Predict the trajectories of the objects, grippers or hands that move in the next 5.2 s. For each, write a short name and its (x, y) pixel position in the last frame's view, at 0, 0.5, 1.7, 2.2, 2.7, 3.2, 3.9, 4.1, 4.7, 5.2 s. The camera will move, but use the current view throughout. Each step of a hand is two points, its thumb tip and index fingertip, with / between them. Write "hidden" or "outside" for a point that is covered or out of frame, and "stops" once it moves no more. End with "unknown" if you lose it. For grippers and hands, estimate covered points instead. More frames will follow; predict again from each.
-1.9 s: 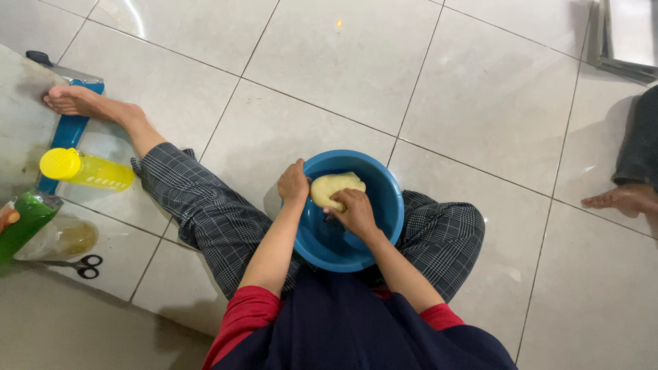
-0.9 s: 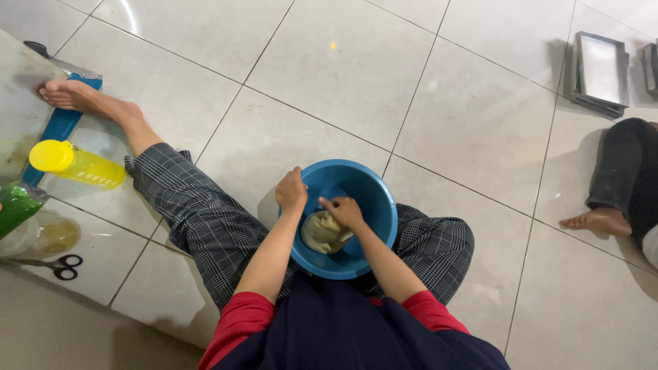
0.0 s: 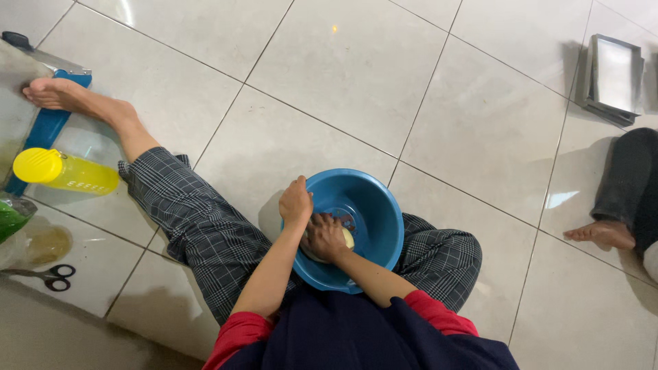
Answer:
pale yellow dough: (328, 242) (323, 239) (344, 232) (342, 237) (336, 237) (333, 232) (349, 255) (355, 245) (347, 239) (342, 245)
right hand: (301, 238)/(308, 228) (308, 218)/(309, 217) (348, 240)/(357, 221) (333, 225)/(349, 215) (305, 237)/(311, 223) (303, 227)/(308, 217) (334, 249)/(342, 246) (360, 221)/(368, 226) (352, 218)/(355, 214) (331, 221)/(339, 222)

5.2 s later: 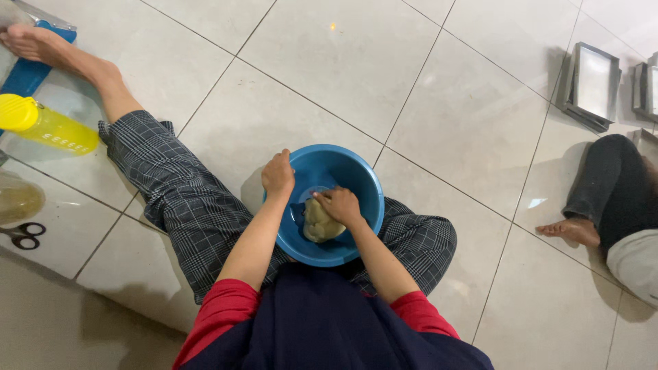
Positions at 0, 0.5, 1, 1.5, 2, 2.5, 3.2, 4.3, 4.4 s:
pale yellow dough: (323, 219) (314, 224) (305, 220) (320, 232) (331, 225) (328, 194) (322, 208) (313, 227) (314, 224)
right hand: (313, 194)/(321, 198) (285, 228)/(285, 210) (286, 198)/(296, 197) (301, 220)/(314, 219) (344, 201)/(350, 211) (310, 214)/(317, 211) (313, 179)/(322, 181) (292, 235)/(294, 216) (293, 223)/(295, 207)

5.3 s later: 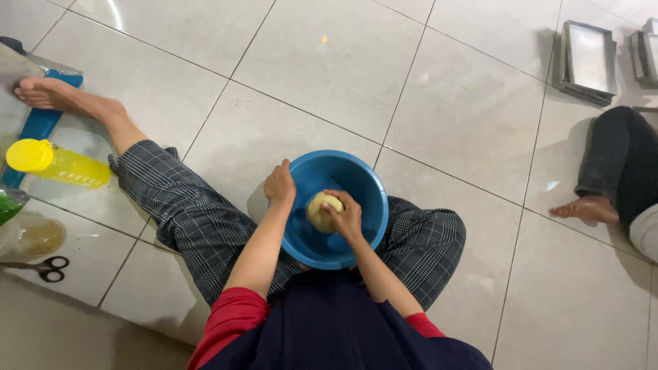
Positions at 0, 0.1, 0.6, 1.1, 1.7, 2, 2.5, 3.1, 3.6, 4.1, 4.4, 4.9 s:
pale yellow dough: (324, 211) (328, 198) (324, 202) (320, 208) (316, 228) (317, 225) (309, 227) (316, 231) (337, 221) (325, 214) stops
left hand: (287, 178)/(286, 165) (287, 178)/(286, 166) (292, 179)/(286, 169) (292, 179)/(287, 169) (292, 178)/(286, 169) (293, 176)/(285, 168) (310, 170)/(290, 169) (307, 162)/(291, 169) (305, 167)/(289, 168) stops
right hand: (320, 202)/(324, 189) (318, 206)/(320, 193) (312, 228)/(309, 224) (317, 180)/(323, 179) (296, 227)/(301, 215) (283, 229)/(290, 217) (293, 206)/(300, 208) (304, 201)/(307, 209) (362, 192)/(355, 211) (331, 186)/(327, 209) (330, 190)/(335, 186) (306, 185)/(315, 191)

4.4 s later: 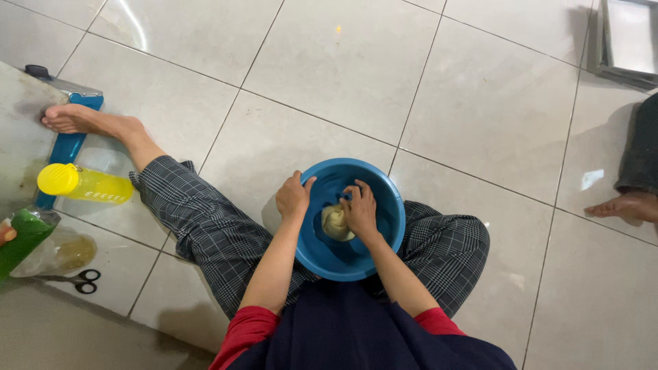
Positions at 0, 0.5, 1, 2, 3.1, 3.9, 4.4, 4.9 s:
pale yellow dough: (338, 221) (337, 221) (337, 220) (339, 248) (342, 218) (335, 244) (330, 229) (331, 223)
left hand: (315, 177)/(302, 179) (314, 177)/(300, 178) (312, 178)/(300, 178) (310, 185)/(300, 175) (307, 188)/(298, 175) stops
right hand: (342, 199)/(346, 194) (317, 194)/(327, 198) (328, 188)/(332, 191) (331, 232)/(341, 242) (336, 196)/(335, 194) (314, 254)/(313, 236) (307, 223)/(314, 206) (309, 214)/(315, 202)

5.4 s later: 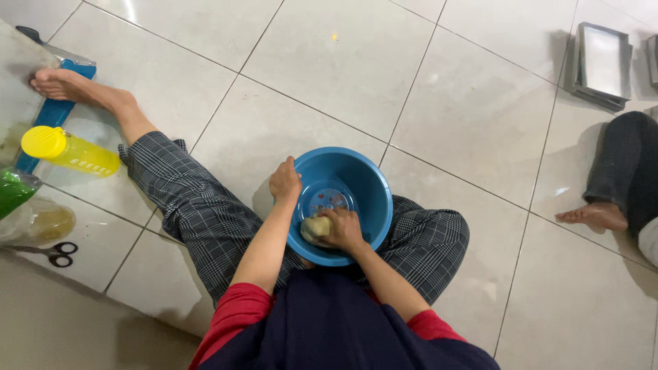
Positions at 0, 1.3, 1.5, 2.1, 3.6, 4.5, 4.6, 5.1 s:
pale yellow dough: (322, 229) (328, 202) (322, 208) (322, 213) (338, 181) (323, 209) (324, 213) (330, 229)
right hand: (316, 240)/(320, 216) (314, 165)/(320, 166) (301, 193)/(306, 193) (296, 218)/(302, 199) (320, 207)/(324, 186) (314, 193)/(316, 190) (312, 203)/(316, 196) (304, 240)/(315, 222)

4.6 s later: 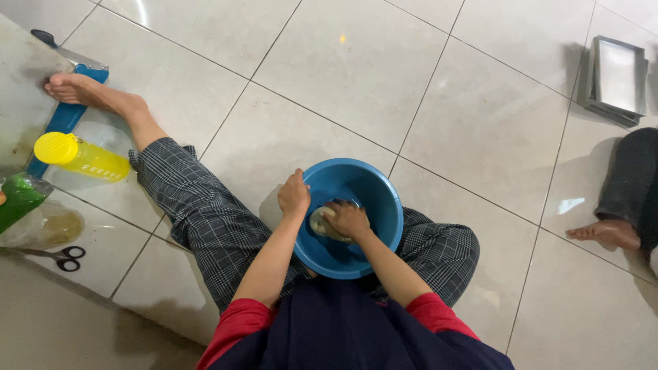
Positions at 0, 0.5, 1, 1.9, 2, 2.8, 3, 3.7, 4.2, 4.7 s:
pale yellow dough: (332, 223) (338, 239) (333, 229) (336, 235) (332, 237) (342, 227) (342, 190) (329, 210) (328, 228) (331, 241)
right hand: (320, 213)/(324, 205) (311, 250)/(323, 232) (315, 212)/(325, 206) (315, 238)/(323, 214) (323, 254)/(325, 219) (340, 231)/(343, 214) (338, 206)/(339, 195) (322, 180)/(328, 186) (319, 229)/(319, 217) (310, 235)/(327, 220)

